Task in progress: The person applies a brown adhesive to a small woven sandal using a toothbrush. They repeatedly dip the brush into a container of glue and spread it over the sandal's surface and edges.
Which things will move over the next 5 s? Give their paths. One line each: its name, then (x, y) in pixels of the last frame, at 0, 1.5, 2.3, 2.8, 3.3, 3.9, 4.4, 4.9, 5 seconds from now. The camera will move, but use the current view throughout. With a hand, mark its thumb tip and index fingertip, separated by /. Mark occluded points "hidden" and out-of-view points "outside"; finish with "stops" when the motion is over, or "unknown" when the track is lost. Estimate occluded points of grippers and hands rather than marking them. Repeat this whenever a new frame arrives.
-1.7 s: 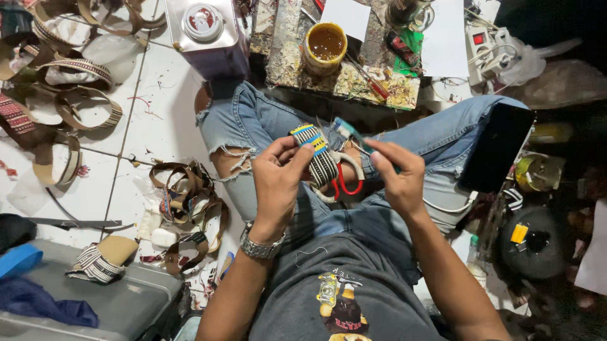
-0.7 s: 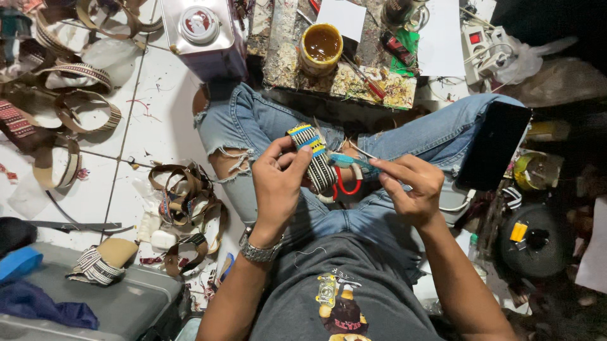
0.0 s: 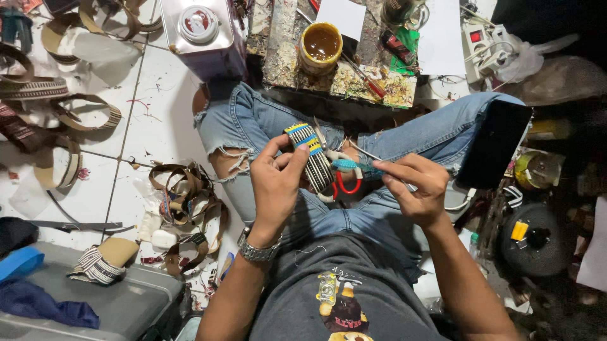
woven sandal strap with blue and yellow stripes: (312, 156) (322, 152) (314, 158) (313, 156) (311, 156) (308, 156) (303, 149) (294, 149) (294, 148)
teal toothbrush: (358, 167) (346, 146) (353, 152) (352, 159) (352, 160) (371, 152) (333, 112) (334, 46) (331, 45)
left hand: (305, 146)/(301, 139) (332, 162)/(324, 151) (313, 153)/(308, 143) (310, 150)/(307, 141) (308, 146)/(303, 138) (302, 145)/(300, 138) (306, 151)/(299, 141) (294, 146)/(288, 146) (293, 147)/(288, 147)
right hand: (384, 171)/(376, 165) (332, 176)/(337, 170) (369, 163)/(363, 149) (374, 165)/(369, 156) (369, 169)/(361, 159) (379, 168)/(367, 159) (340, 147)/(332, 135) (360, 59)/(353, 52) (354, 56)/(348, 50)

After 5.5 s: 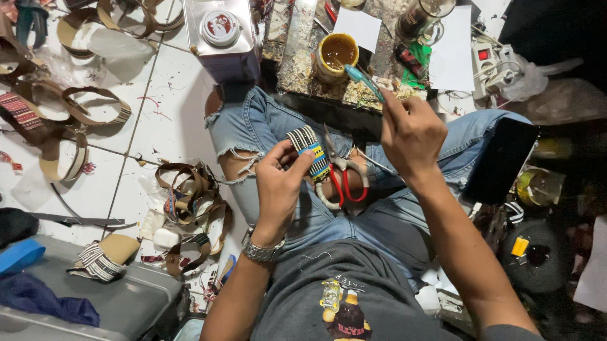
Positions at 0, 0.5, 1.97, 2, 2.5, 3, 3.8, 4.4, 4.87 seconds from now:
woven sandal strap with blue and yellow stripes: (310, 152) (325, 162) (320, 158) (321, 158) (325, 149) (325, 152) (325, 150) stops
teal toothbrush: (366, 82) (353, 163) (373, 177) (375, 174) (371, 172) (371, 166) (365, 173) (368, 172) (392, 178)
left hand: (314, 150)/(308, 141) (319, 152)/(316, 146) (316, 149)/(312, 140) (316, 149)/(313, 140) (328, 157)/(313, 136) (330, 161)/(308, 139) (329, 157)/(307, 136) (330, 156)/(305, 134) (324, 153)/(308, 134)
right hand: (387, 101)/(381, 92) (367, 177)/(360, 166) (393, 184)/(386, 176) (395, 183)/(386, 174) (387, 183)/(379, 172) (392, 176)/(388, 168) (391, 181)/(387, 174) (391, 181)/(385, 173) (398, 190)/(389, 178)

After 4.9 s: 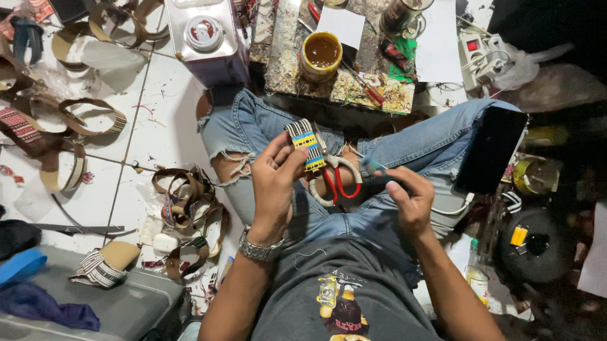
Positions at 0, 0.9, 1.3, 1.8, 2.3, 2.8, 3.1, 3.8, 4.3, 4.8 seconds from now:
woven sandal strap with blue and yellow stripes: (306, 146) (359, 158) (380, 154) (377, 157) (363, 149) (333, 135) (303, 126) (292, 141) (293, 134) (302, 132)
teal toothbrush: (379, 171) (405, 158) (422, 159) (420, 160) (407, 152) (366, 137) (368, 103) (327, 53) (351, 70) (358, 76)
left hand: (308, 149)/(294, 132) (311, 175)/(308, 175) (310, 166)/(302, 172) (282, 112)/(274, 119) (293, 136)/(288, 138) (340, 155)/(336, 152) (312, 148)/(308, 149) (297, 155)/(298, 155) (299, 144)/(298, 149) (311, 143)/(306, 145)
right hand: (386, 182)/(377, 172) (378, 180)/(382, 176) (391, 177)/(395, 173) (390, 178)/(393, 172) (378, 173)/(380, 167) (342, 164)/(344, 156) (385, 128)/(375, 115) (352, 66)/(341, 58) (375, 88)/(368, 81) (380, 96)/(373, 85)

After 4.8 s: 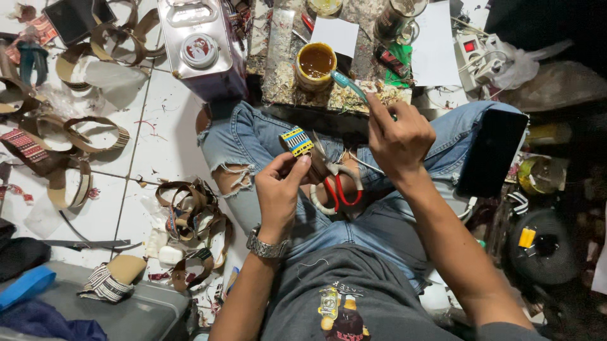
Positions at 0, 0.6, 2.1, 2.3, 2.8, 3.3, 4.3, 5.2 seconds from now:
woven sandal strap with blue and yellow stripes: (300, 145) (312, 151) (314, 155) (312, 154) (314, 155) (311, 154) (307, 153) (316, 160)
teal toothbrush: (353, 87) (361, 163) (358, 171) (360, 174) (358, 165) (356, 175) (356, 179) (350, 176)
left hand: (308, 156)/(304, 158) (316, 158)/(316, 164) (315, 164)/(316, 167) (314, 162)/(315, 166) (314, 163)/(315, 169) (315, 162)/(315, 168) (309, 162)/(310, 164) (328, 170)/(320, 152)
right hand: (376, 106)/(368, 95) (378, 184)/(370, 174) (373, 183)/(365, 173) (374, 185)/(366, 174) (379, 178)/(374, 167) (380, 185)/(373, 173) (380, 186)/(371, 177) (340, 200)/(338, 185)

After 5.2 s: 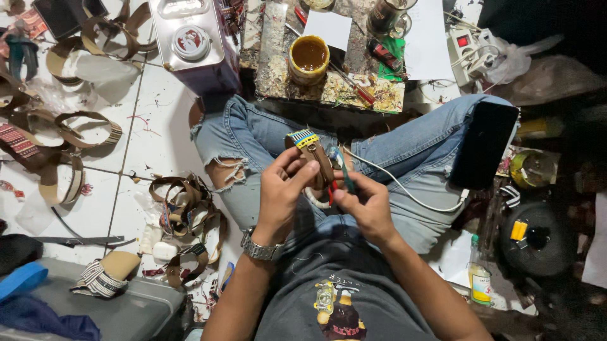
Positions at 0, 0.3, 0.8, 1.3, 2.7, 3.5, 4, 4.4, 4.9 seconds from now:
woven sandal strap with blue and yellow stripes: (309, 152) (310, 159) (294, 161) (289, 163) (302, 161) (301, 162) (303, 163) stops
teal toothbrush: (343, 168) (341, 160) (333, 66) (318, 60) (333, 158) (337, 162) (348, 159) (343, 167) (345, 173)
left hand: (321, 161)/(313, 144) (317, 165)/(316, 162) (291, 157)/(294, 161) (285, 158)/(289, 160) (300, 151)/(301, 155) (299, 150)/(298, 150) (298, 152)/(300, 151) (304, 153)/(304, 152) (304, 155)/(305, 153)
right hand: (334, 192)/(331, 177) (323, 186)/(325, 178) (356, 83)/(352, 75) (341, 66)/(336, 63) (349, 170)/(340, 161) (358, 172)/(352, 160) (370, 171)/(363, 160) (367, 171)/(360, 164) (371, 177)/(361, 168)

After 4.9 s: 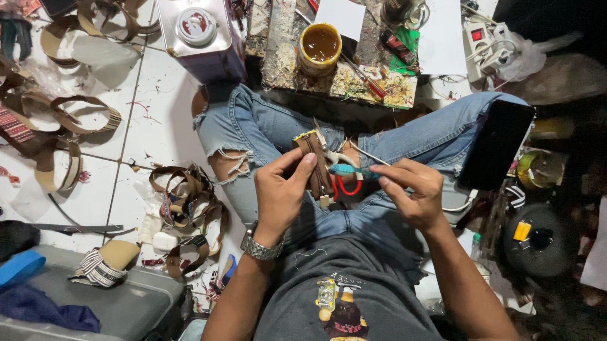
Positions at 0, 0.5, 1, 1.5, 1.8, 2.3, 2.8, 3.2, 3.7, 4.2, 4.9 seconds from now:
woven sandal strap with blue and yellow stripes: (315, 162) (315, 162) (313, 161) (314, 160) (314, 160) (313, 160) (319, 158) (312, 161) (302, 158) (300, 159) (305, 155)
teal toothbrush: (355, 170) (351, 167) (356, 167) (354, 172) (354, 170) (352, 172) (355, 165) (341, 138) (335, 49) (342, 47) (348, 145)
left hand: (314, 152)/(315, 150) (315, 152)/(315, 147) (310, 152)/(312, 145) (311, 150)/(314, 144) (311, 151)/(314, 145) (308, 152)/(310, 146) (323, 157)/(317, 141) (316, 159)/(315, 157) (299, 156)/(301, 154) (296, 156)/(296, 154) (301, 147)/(302, 153)
right hand: (381, 175)/(371, 166) (375, 175)/(369, 164) (384, 175)/(374, 167) (380, 178)/(373, 169) (379, 177)/(374, 169) (378, 179)/(372, 171) (346, 188)/(340, 172) (344, 162)/(335, 152) (359, 61)/(355, 60) (369, 67)/(359, 56) (364, 162)/(355, 150)

